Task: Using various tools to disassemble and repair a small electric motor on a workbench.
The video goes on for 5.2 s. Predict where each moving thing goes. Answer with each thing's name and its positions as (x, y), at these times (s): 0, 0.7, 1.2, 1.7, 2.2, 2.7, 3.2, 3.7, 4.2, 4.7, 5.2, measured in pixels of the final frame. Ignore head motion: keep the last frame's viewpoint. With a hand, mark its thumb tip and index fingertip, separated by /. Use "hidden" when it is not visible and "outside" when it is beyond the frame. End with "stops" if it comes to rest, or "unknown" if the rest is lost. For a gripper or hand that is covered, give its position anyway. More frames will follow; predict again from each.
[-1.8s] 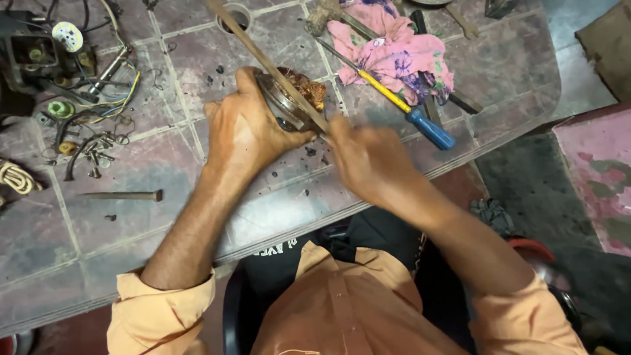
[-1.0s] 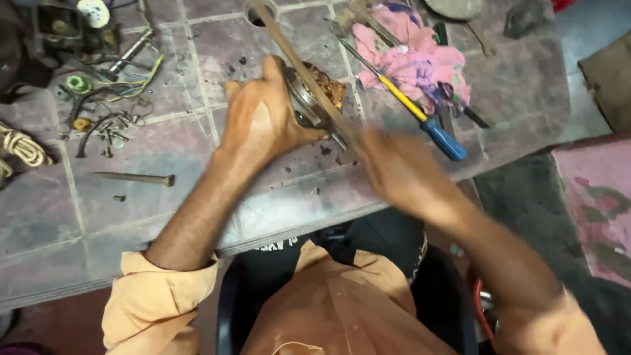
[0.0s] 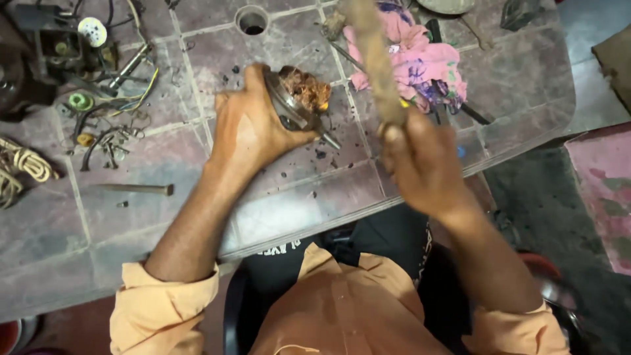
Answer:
motor housing with copper windings: (296, 99) (298, 99) (300, 98) (305, 101) (303, 103) (297, 101) (299, 101) (290, 96) (296, 104) (300, 107) (308, 96)
long rusty saw blade: (375, 57) (298, 65) (320, 110) (296, 81) (298, 90) (291, 86) (296, 86) (278, 49) (401, 0) (404, 10) outside
left hand: (314, 135)/(261, 67) (316, 139)/(268, 65) (317, 135)/(269, 80) (321, 138)/(274, 84) (317, 135)/(265, 81) (314, 129)/(263, 79) (314, 134)/(264, 77) (313, 133)/(259, 71) (318, 151)/(262, 53) (277, 85)/(244, 106) (284, 85)/(250, 104)
right hand: (393, 125)/(389, 132) (362, 149)/(368, 143) (382, 180)/(391, 175) (355, 162)/(359, 147) (360, 165)/(367, 158) (354, 159)/(361, 151) (357, 156)/(363, 149) (342, 116)/(352, 111) (381, 35)/(376, 39) (375, 62)/(379, 57) (363, 60)/(371, 54)

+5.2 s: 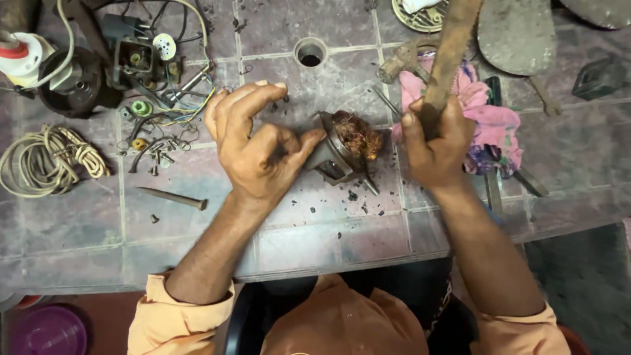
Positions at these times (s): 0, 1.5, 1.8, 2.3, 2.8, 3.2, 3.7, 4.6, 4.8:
motor housing with copper windings: (344, 149) (348, 143) (346, 147) (331, 149) (330, 143) (335, 142) (331, 142) (331, 145) (329, 147)
long rusty saw blade: (454, 41) (452, 24) (465, 13) (300, 104) (309, 117) (309, 119) (288, 98) (354, 178) (299, 111)
left hand: (322, 134)/(284, 150) (328, 140)/(278, 142) (331, 141)/(286, 95) (343, 194)/(298, 105) (346, 186)/(297, 113) (346, 184)/(297, 122) (342, 187)/(298, 123) stops
right hand: (409, 113)/(419, 108) (408, 108)/(437, 72) (431, 100)/(443, 68) (377, 183)/(384, 171) (366, 186)/(381, 191) (374, 193)/(376, 183) (362, 182)/(366, 156) (395, 240)/(407, 235) (357, 174)/(368, 173)

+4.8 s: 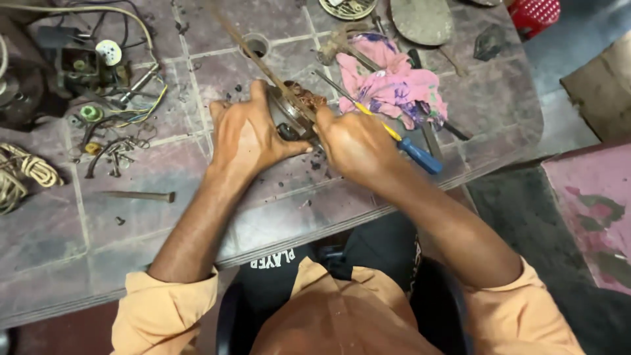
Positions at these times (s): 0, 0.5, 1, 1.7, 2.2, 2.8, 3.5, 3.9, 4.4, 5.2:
motor housing with copper windings: (295, 110) (294, 111) (294, 111) (293, 108) (295, 117) (288, 119) (274, 117) (275, 120) (278, 121) (288, 121)
long rusty saw blade: (264, 70) (412, 33) (425, 46) (402, 52) (324, 82) (324, 92) stops
yellow screwdriver with blue handle: (383, 124) (383, 124) (383, 124) (383, 124) (383, 124) (391, 127) (371, 150) (355, 147) (359, 164) (400, 172)
left hand: (309, 144)/(263, 88) (310, 150)/(258, 69) (313, 148)/(261, 68) (322, 142)/(261, 64) (306, 148)/(285, 79) (287, 154)/(286, 81) (276, 169)/(275, 79) (279, 172)/(278, 82) (288, 164)/(280, 82) (303, 161)/(273, 81)
right hand: (323, 128)/(332, 126) (391, 97)/(383, 87) (390, 131)/(387, 115) (382, 136)/(378, 131) (358, 142)/(360, 112) (418, 158)/(419, 138) (418, 178)/(413, 160) (413, 174)/(397, 157) (394, 198)/(387, 174) (428, 208)/(429, 186)

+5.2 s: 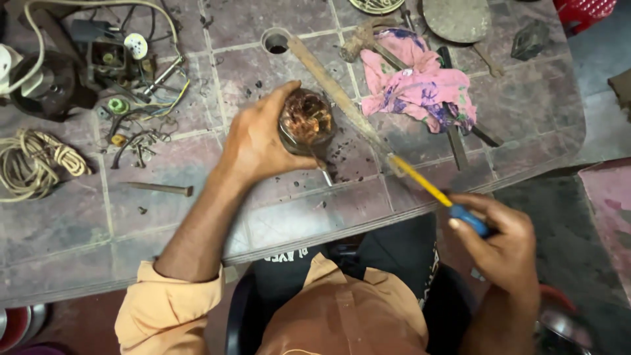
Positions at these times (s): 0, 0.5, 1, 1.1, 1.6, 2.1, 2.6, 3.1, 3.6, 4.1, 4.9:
motor housing with copper windings: (307, 121) (329, 121) (329, 125) (330, 125) (330, 124) (328, 123) (323, 116) (326, 120) (324, 117) (321, 114) (320, 113)
yellow screwdriver with blue handle: (422, 180) (442, 185) (446, 198) (437, 199) (425, 207) (415, 206) (397, 191) (398, 187) (395, 193) (416, 155) (522, 161)
left hand: (319, 164)/(293, 79) (340, 158)/(302, 80) (345, 158)/(310, 87) (346, 159)/(312, 83) (347, 157)/(315, 88) (347, 152)/(305, 90) (343, 144)/(302, 86) (340, 146)/(301, 85) (340, 143)/(302, 79) (336, 139)/(296, 78) (328, 145)/(302, 77)
right hand: (449, 220)/(452, 197) (475, 231)/(488, 213) (491, 242)/(505, 231) (475, 242)/(488, 230) (452, 248)/(460, 237) (447, 249)/(454, 238) (439, 256)/(429, 230) (434, 222)/(433, 216) (416, 235)/(423, 218) (467, 202)/(456, 180) (555, 214)/(558, 198)

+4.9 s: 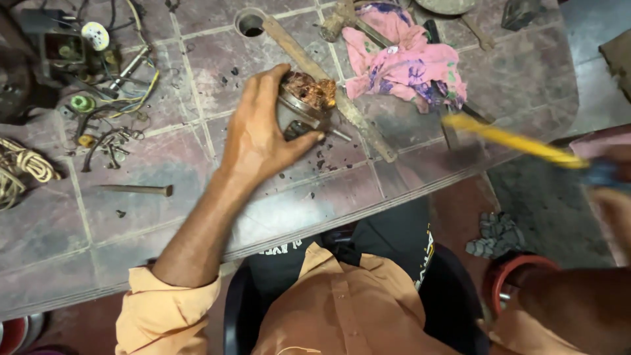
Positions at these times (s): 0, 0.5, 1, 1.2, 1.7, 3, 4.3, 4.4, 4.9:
motor housing with copper windings: (305, 105) (298, 128) (302, 127) (305, 126) (305, 119) (308, 101) (305, 108) stops
yellow screwdriver with blue handle: (515, 142) (446, 162) (405, 179) (396, 184) (400, 189) (372, 91) stops
left hand: (316, 138)/(283, 67) (297, 162)/(293, 86) (305, 161)/(294, 83) (312, 155)/(292, 81) (327, 155)/(281, 77) (299, 132)/(279, 115) (286, 102)/(285, 96) (286, 104)/(286, 97) (296, 121)/(287, 93)
right hand: (548, 193)/(551, 177) (488, 206)/(505, 189) (459, 220)/(462, 206) (436, 224)/(437, 216) (419, 230)/(426, 214) (321, 148)/(313, 46) (287, 150)/(306, 78) stops

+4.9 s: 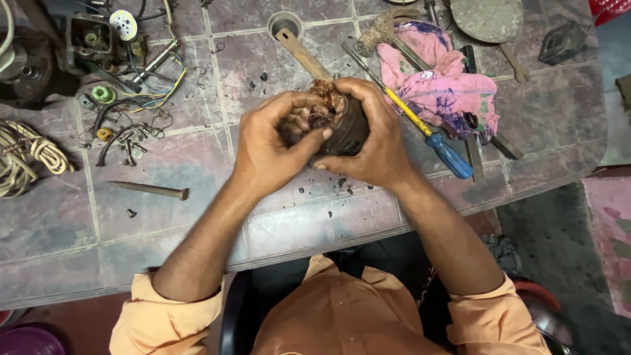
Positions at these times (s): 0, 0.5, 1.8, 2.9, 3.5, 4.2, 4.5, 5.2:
motor housing with copper windings: (336, 120) (333, 119) (325, 112) (292, 113) (325, 138) (308, 113) (309, 114) (314, 106)
long rusty saw blade: (317, 71) (317, 71) (317, 71) (317, 71) (332, 97) (389, 80) (292, 89) (288, 73)
left hand: (323, 133)/(317, 103) (322, 121)/(312, 107) (318, 157)/(283, 125) (305, 156)/(265, 82) (324, 165)/(304, 99) (319, 147)/(275, 77) (318, 147)/(277, 79) (318, 148)/(284, 83)
right hand: (311, 166)/(341, 86) (313, 157)/(339, 85) (318, 144)/(351, 71) (392, 161)/(404, 140) (380, 154)/(395, 142) (401, 171)/(405, 155) (365, 162)/(366, 150) (346, 138)/(352, 142)

